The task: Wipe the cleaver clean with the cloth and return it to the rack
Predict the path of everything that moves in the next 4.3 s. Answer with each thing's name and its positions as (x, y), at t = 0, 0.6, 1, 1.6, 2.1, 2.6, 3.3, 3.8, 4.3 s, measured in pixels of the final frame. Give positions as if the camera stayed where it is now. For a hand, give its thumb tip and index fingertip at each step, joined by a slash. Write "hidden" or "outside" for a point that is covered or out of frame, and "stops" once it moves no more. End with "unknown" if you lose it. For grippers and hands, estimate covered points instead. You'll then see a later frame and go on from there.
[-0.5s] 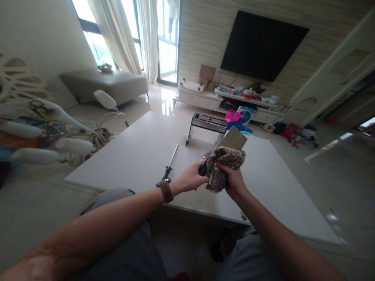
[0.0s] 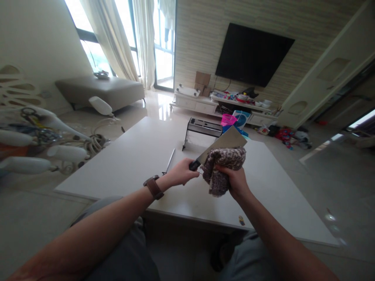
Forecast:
brown patterned cloth: (223, 168) (218, 170) (222, 168) (218, 172) stops
left hand: (199, 175)/(195, 173) (209, 183)/(206, 180) (200, 176)/(195, 172) (203, 184)/(202, 181) (204, 185)/(202, 182) (204, 185)/(202, 181) (204, 185)/(202, 182) (203, 186)/(201, 182) (201, 186)/(201, 181)
right hand: (216, 165)/(222, 158) (209, 170)/(214, 162) (214, 171)/(219, 160) (212, 170)/(215, 164) (212, 171)/(214, 165) stops

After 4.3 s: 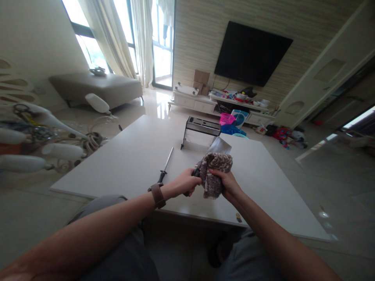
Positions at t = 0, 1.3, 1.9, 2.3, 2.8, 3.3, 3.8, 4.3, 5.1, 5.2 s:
steel cleaver with black handle: (216, 149) (215, 149) (210, 161) (202, 169) (202, 171) (196, 151) (191, 148) (192, 144) (157, 103) (147, 104)
brown patterned cloth: (215, 172) (217, 171) (228, 164) (235, 161) (232, 161) (233, 168) (229, 174) stops
left hand: (199, 184)/(199, 179) (199, 182)/(198, 177) (202, 182)/(196, 179) (188, 179)/(180, 176) (190, 180)/(181, 176) (183, 166)/(172, 165) (180, 162)/(170, 163) (182, 162)/(172, 162) (173, 138)/(162, 140) (167, 135)/(155, 138)
right hand: (209, 170)/(211, 165) (211, 169)/(213, 163) (224, 160)/(226, 157) (231, 161)/(232, 155) (227, 163)/(231, 154) (236, 162)/(231, 164) (239, 164)/(235, 169) (240, 166)/(243, 164) (206, 180)/(204, 178) (205, 183)/(203, 181)

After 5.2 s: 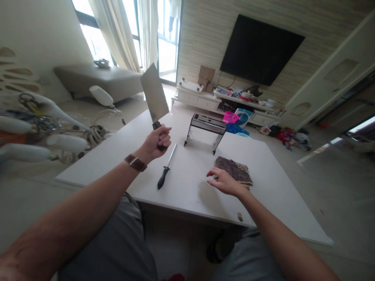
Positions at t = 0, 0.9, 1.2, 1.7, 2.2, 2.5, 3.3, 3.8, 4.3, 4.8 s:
steel cleaver with black handle: (155, 98) (155, 118) (156, 116) (156, 114) (163, 118) (167, 118) (172, 117) (147, 107) (153, 131) (215, 114)
honing steel with black handle: (168, 166) (163, 167) (166, 158) (212, 139) (234, 86) (227, 89) (210, 119) stops
left hand: (173, 131)/(161, 133) (163, 134)/(156, 139) (164, 134)/(157, 139) (165, 133)/(159, 137) (171, 135)/(164, 141) (173, 138)/(166, 141) (172, 131)/(173, 140) (167, 123)/(169, 130) (176, 127)/(188, 133) (187, 146)/(195, 160)
right hand: (208, 181)/(206, 178) (152, 187)/(158, 180) (166, 175)/(165, 172) (205, 117)/(215, 123) (243, 55)/(252, 52) (233, 62)/(243, 60) (207, 110)/(213, 105) (172, 128)/(177, 136) (182, 126)/(187, 129) (240, 88)/(246, 86)

